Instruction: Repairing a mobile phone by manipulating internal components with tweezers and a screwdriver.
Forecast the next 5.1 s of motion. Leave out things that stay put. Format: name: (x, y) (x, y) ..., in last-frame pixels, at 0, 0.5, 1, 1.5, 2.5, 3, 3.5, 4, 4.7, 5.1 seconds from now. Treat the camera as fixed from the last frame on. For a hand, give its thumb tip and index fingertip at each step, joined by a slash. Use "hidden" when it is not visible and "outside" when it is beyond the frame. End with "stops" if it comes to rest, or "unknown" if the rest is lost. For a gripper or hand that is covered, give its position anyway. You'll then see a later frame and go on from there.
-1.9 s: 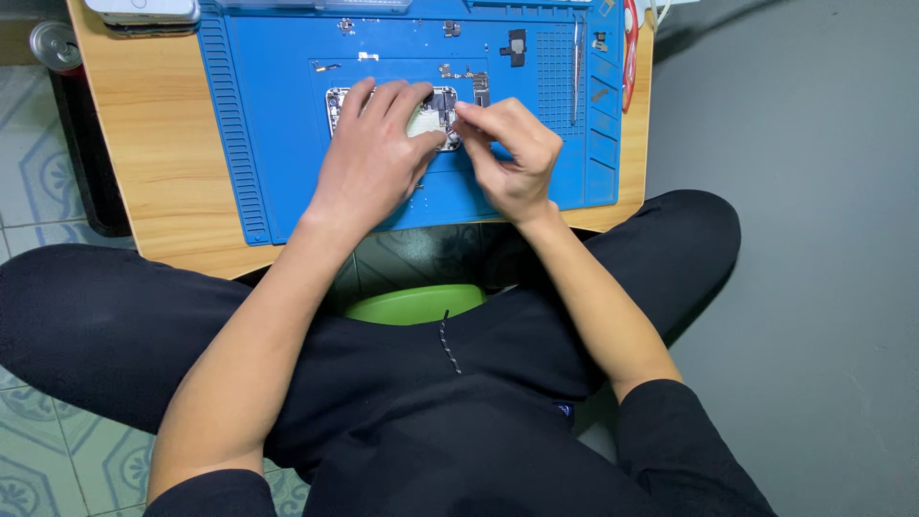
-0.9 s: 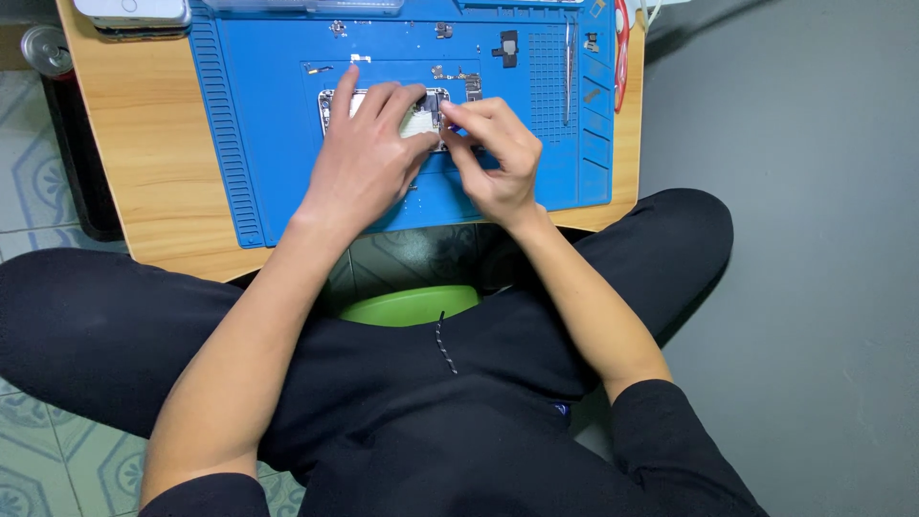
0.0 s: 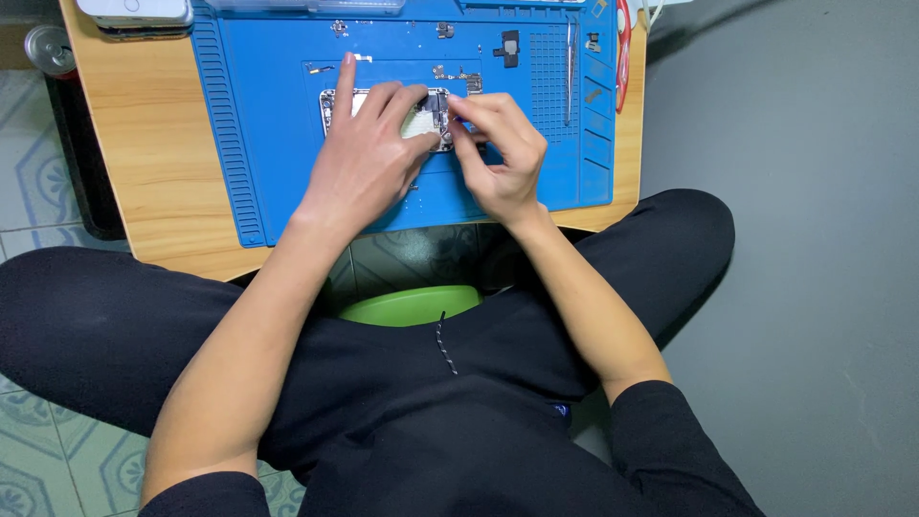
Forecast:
blue-handled precision screwdriver: (455, 119) (452, 122) (452, 121) (454, 121) (452, 123) (455, 120) (452, 122) (456, 120) (489, 111) (488, 110)
left hand: (421, 150)/(429, 135) (424, 147)/(427, 136) (423, 147)/(430, 134) (423, 147)/(429, 136) (423, 147)/(427, 137) (423, 148)/(429, 136) (424, 146)/(430, 132) (423, 147)/(428, 136) (443, 150)/(443, 146) (448, 149)/(446, 147)
right hand: (451, 128)/(448, 102) (446, 130)/(445, 104) (450, 131)/(447, 105) (453, 129)/(451, 100) (450, 135)/(446, 105) (452, 131)/(449, 96) (448, 133)/(447, 98) (452, 130)/(454, 90) (477, 114)/(510, 62) (473, 113)/(506, 63)

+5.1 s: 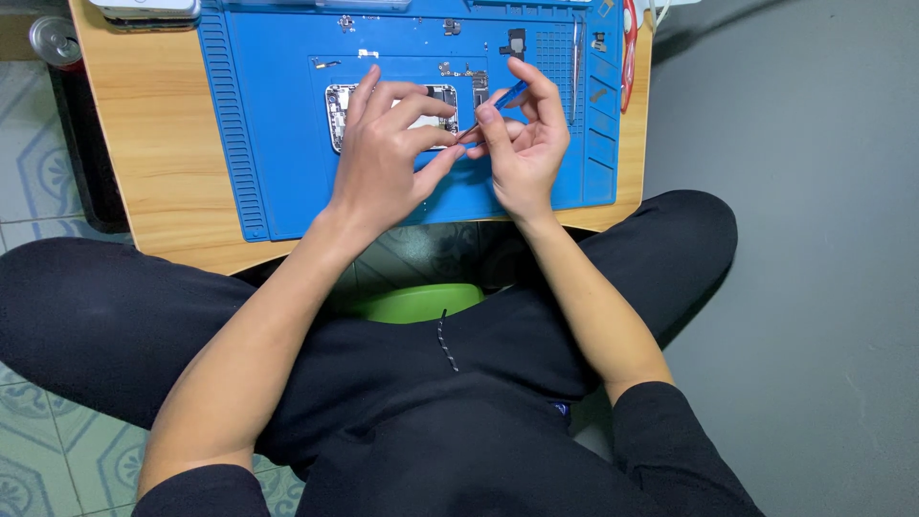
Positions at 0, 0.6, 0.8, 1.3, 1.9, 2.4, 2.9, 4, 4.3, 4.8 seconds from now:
blue-handled precision screwdriver: (497, 108) (483, 48) outside outside stops
curved metal tweezers: (577, 72) (577, 72) (577, 72) (577, 72) (584, 71) (588, 71) (560, 87) (518, 93) stops
left hand: (456, 146)/(454, 144) (439, 125)/(445, 125) (427, 115)/(434, 112) (418, 99)/(420, 96) (420, 95)/(419, 95) (426, 104)/(430, 97) (432, 116)/(434, 105) (437, 119)/(445, 121) (440, 119)/(444, 116) (438, 123)/(436, 115)
right hand: (482, 111)/(515, 60) (481, 46)/(497, 42) outside outside outside/(548, 3) (591, 41)/(594, 59) (557, 80)/(538, 45) (477, 103)/(468, 108) (480, 101)/(469, 109) (480, 109)/(472, 109)

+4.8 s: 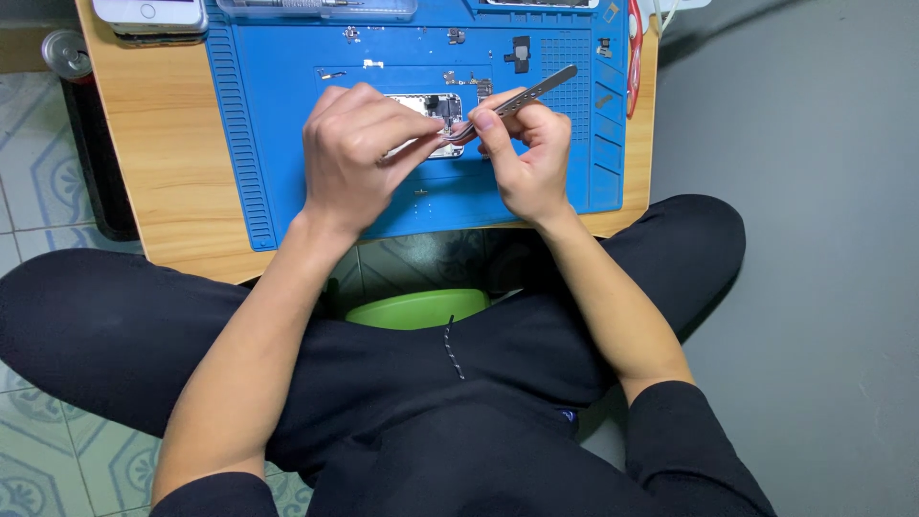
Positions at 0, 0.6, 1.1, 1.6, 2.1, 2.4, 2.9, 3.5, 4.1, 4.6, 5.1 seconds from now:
blue-handled precision screwdriver: outside outside outside outside outside outside outside outside outside outside (508, 136)
curved metal tweezers: (517, 102) (398, 212) (386, 213) (398, 211) (564, 71) (585, 77) (580, 71) (581, 75) stops
left hand: (439, 131)/(438, 124) (347, 80)/(350, 61) (355, 90)/(362, 72) (360, 92)/(365, 68) (443, 159)/(445, 113) (444, 158)/(445, 118) (445, 159)/(445, 123) (443, 158)/(445, 120) (445, 160)/(441, 116) (445, 159)/(442, 121) (443, 159)/(445, 146)
right hand: (481, 118)/(474, 117) (375, 216)/(368, 204) (367, 213)/(360, 204) (373, 213)/(365, 198) (552, 85)/(565, 45) (586, 74)/(591, 56) (580, 59)/(584, 52) (474, 3)/outside outside outside (495, 140)/(500, 115)

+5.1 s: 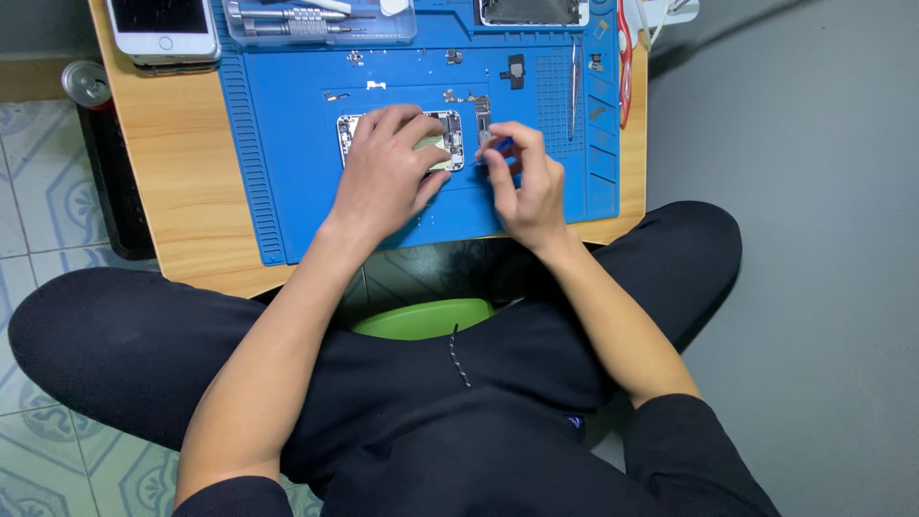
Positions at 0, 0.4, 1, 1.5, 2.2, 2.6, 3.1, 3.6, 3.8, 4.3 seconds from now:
blue-handled precision screwdriver: (503, 145) (474, 151) (468, 152) (467, 150) (467, 152) (467, 153) (468, 147) (470, 151) (473, 148) (466, 155)
right hand: (490, 149)/(495, 126) (468, 153)/(471, 129) (463, 156)/(461, 132) (463, 156)/(468, 146) (470, 162)/(464, 139) (467, 160)/(462, 141) (464, 155)/(464, 131) (468, 159)/(467, 140) (467, 158)/(469, 132) (461, 163)/(464, 143)

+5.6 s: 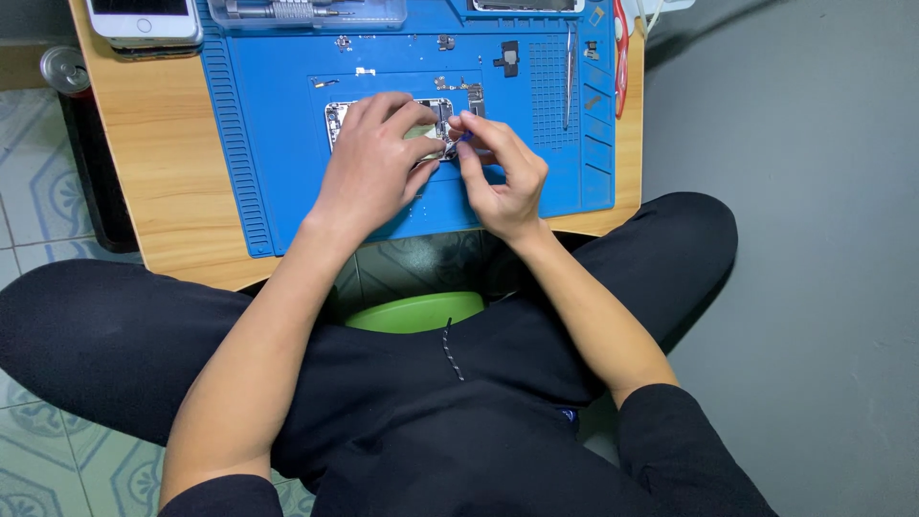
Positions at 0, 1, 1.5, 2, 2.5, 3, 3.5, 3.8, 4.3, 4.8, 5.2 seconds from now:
blue-handled precision screwdriver: (461, 136) (497, 119) (469, 130) (467, 131) (462, 137) (457, 140) (457, 140) (462, 137) (479, 129) (492, 126) (490, 122)
left hand: (430, 159)/(437, 145) (435, 160)/(439, 145) (435, 158)/(440, 146) (435, 158)/(441, 145) (434, 157)/(441, 139) (435, 158)/(439, 144) (435, 156)/(439, 143) (436, 158)/(439, 145) (436, 155)/(438, 144) (448, 151)/(445, 151) (450, 151)/(445, 154)
right hand: (459, 146)/(459, 116) (480, 135)/(511, 89) (458, 145)/(471, 107) (457, 147)/(469, 111) (457, 150)/(461, 119) (452, 158)/(451, 131) (453, 152)/(450, 127) (458, 149)/(457, 121) (469, 140)/(481, 107) (492, 126)/(515, 88) (487, 124)/(510, 88)

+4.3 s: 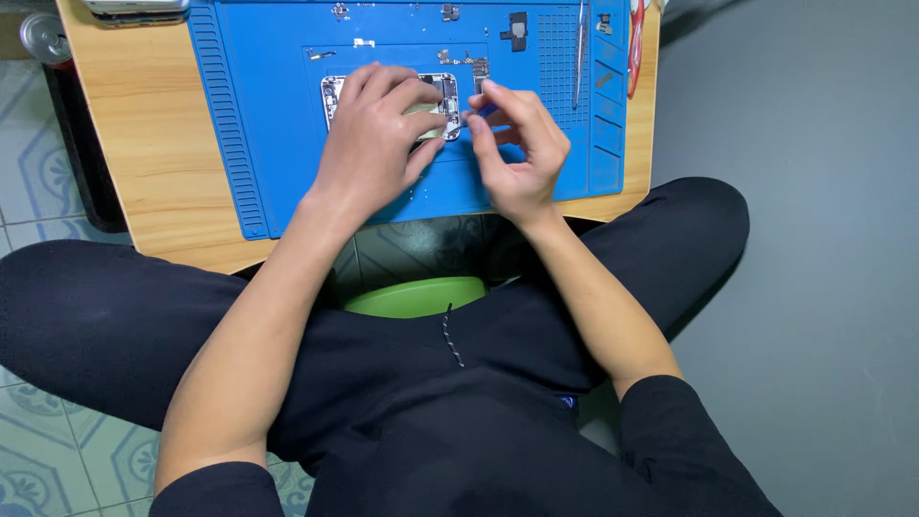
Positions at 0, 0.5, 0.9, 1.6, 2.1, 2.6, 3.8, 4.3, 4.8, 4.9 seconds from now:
blue-handled precision screwdriver: (481, 106) (495, 103) (492, 100) (504, 90) outside outside outside outside hidden hidden
curved metal tweezers: (580, 56) (580, 56) (580, 56) (580, 56) (580, 56) (580, 56) (575, 32) (519, 84) (538, 100) (528, 108)
left hand: (435, 135)/(438, 124) (448, 131)/(445, 131) (450, 131)/(445, 134) (419, 92)/(419, 97) (394, 70)/(401, 65) (410, 81)/(403, 84) (417, 97)/(418, 90) (433, 104)/(434, 97) (427, 98)/(438, 97) (426, 97)/(437, 96)
right hand: (470, 119)/(483, 83) (494, 105)/(520, 63) (489, 103)/(514, 63) (500, 81)/(518, 85) outside outside (575, 29)/(585, 3) (550, 70)/(533, 51) (498, 93)/(509, 93) (486, 105)/(497, 104)

